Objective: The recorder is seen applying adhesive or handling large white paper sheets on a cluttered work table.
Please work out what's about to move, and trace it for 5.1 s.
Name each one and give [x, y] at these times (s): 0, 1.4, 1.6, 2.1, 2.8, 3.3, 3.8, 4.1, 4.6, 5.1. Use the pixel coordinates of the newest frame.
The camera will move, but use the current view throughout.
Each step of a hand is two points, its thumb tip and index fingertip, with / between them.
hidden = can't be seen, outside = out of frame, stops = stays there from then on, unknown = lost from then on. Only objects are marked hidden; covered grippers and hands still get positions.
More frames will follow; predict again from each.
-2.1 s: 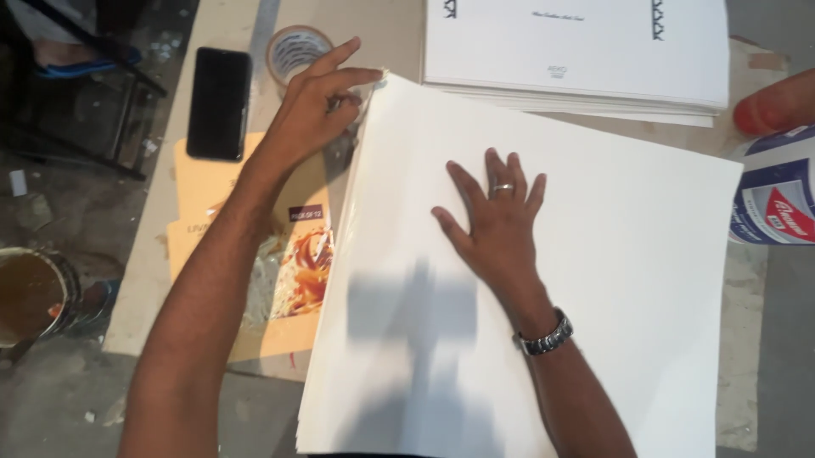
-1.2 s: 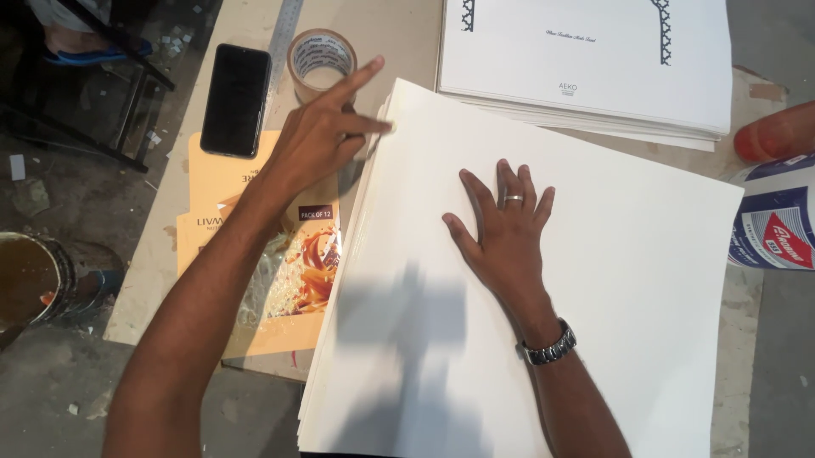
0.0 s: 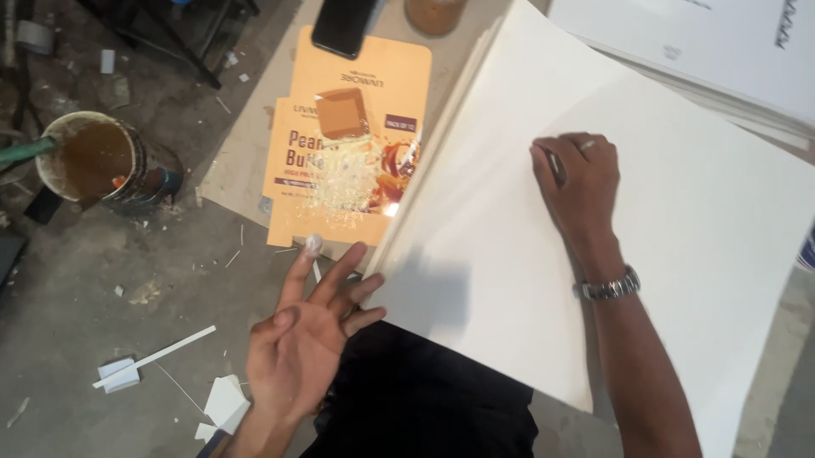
large white paper sheet: [599, 235] [594, 258] [635, 215] [779, 48] [636, 299] [566, 300] [533, 276] [533, 271] [564, 243] [564, 243]
left hand: [291, 313]/[321, 244] [381, 372]/[376, 371] [390, 363]/[375, 358] [508, 312]/[518, 266] [376, 268]/[360, 185] [274, 308]/[170, 198] [328, 193]/[306, 99] [402, 113]/[409, 66] [419, 93]/[429, 71] [405, 102]/[421, 75]
right hand: [535, 151]/[541, 144] [516, 375]/[513, 308] [561, 334]/[552, 292] [670, 110]/[662, 90] [518, 390]/[499, 335] [476, 287]/[501, 298] [429, 281]/[436, 215] [429, 284]/[419, 216] [429, 278]/[418, 220] [430, 275]/[419, 220]

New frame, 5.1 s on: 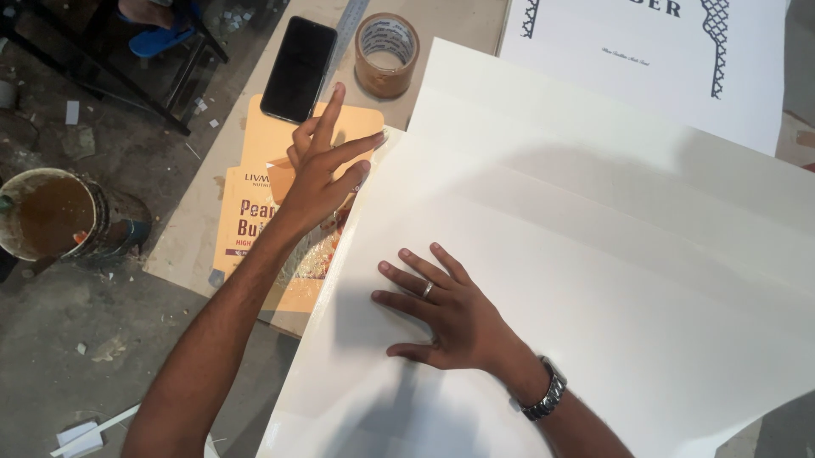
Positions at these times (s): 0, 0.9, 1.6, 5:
large white paper sheet: [528, 318] [530, 340] [514, 337] [685, 39]
left hand: [366, 174]/[382, 148] [349, 399]/[335, 310] outside/[423, 450] [471, 411]/[468, 397]
right hand: [389, 358]/[378, 300] [420, 284]/[434, 250] outside/[445, 424] [579, 89]/[597, 78]

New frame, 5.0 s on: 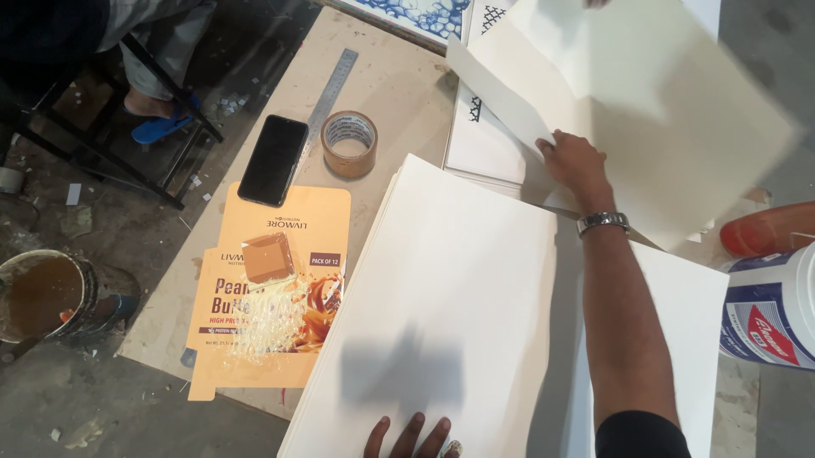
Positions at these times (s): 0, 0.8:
left hand: outside/[445, 445] outside/[449, 427]
right hand: [537, 145]/[555, 135] [602, 418]/[602, 398]

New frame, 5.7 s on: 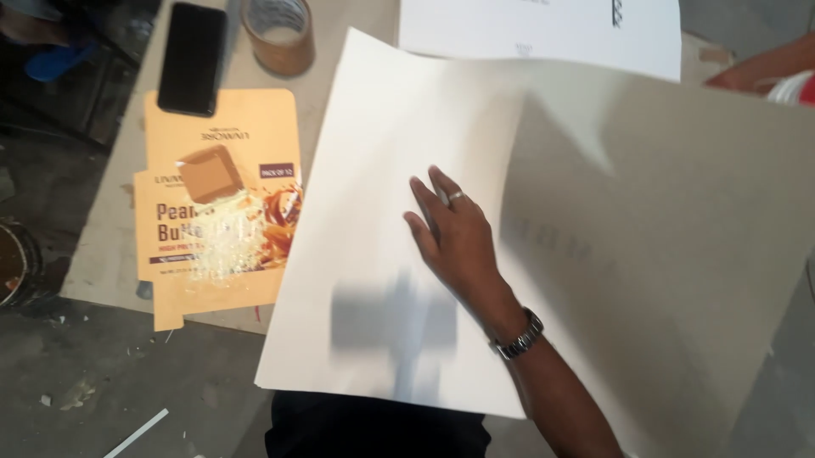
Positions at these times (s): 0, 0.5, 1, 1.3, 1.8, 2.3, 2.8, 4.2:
large white paper sheet: [522, 248] [520, 261] [476, 272] [470, 264] [472, 268] [494, 258] stops
right hand: [404, 220]/[412, 182] [420, 177]/[429, 135] [422, 120]/[455, 80] [424, 117]/[462, 79] [419, 113]/[457, 82] [389, 190]/[397, 156] [376, 222]/[385, 175] [375, 224]/[384, 179]

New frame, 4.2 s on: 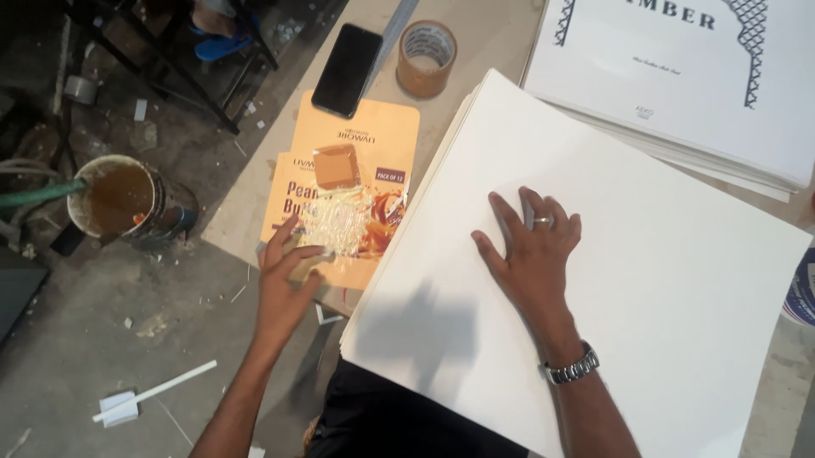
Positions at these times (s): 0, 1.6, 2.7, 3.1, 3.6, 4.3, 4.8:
left hand: [318, 273]/[324, 255] [473, 107]/[483, 98] [476, 97]/[489, 88] [455, 137]/[467, 127] [420, 194]/[438, 186] [336, 361]/[348, 357] [340, 327]/[371, 314]

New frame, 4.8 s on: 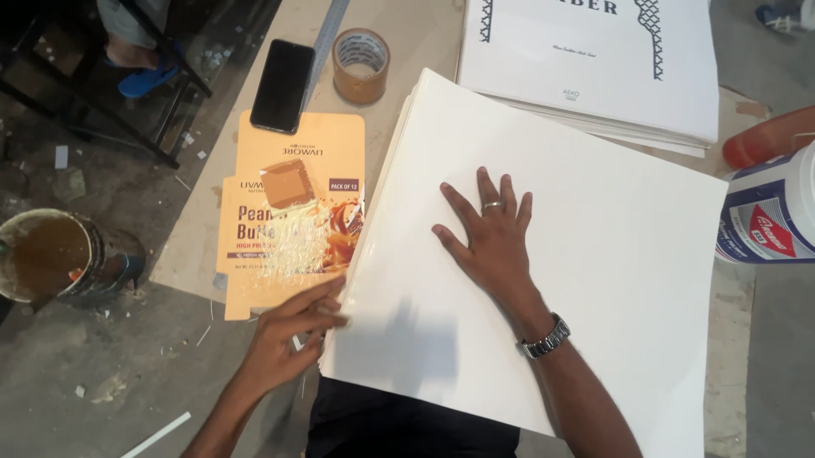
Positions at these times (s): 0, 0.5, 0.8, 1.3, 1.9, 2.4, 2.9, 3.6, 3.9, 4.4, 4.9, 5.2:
large white paper sheet: [528, 274] [528, 274] [528, 274] [528, 274] [528, 274] [528, 274] [528, 274] [576, 192] [688, 67] [615, 55] [658, 18] [624, 47]
left hand: [314, 339]/[343, 320] [363, 168]/[381, 143] [407, 96]/[423, 78] [392, 134]/[406, 127] [316, 383]/[333, 373] [312, 392]/[327, 378] [406, 386]/[445, 334] [481, 396]/[488, 371] [469, 366]/[469, 327] [463, 356]/[460, 338] stops
right hand: [436, 229]/[446, 188] [437, 230]/[445, 188] [439, 235]/[448, 192] [439, 232]/[448, 189] [439, 230]/[450, 188] [439, 227]/[454, 185] [445, 325]/[455, 277] [544, 266]/[539, 230] [561, 117]/[557, 109] [527, 101]/[542, 91] [515, 112]/[525, 90] [517, 107]/[527, 94]

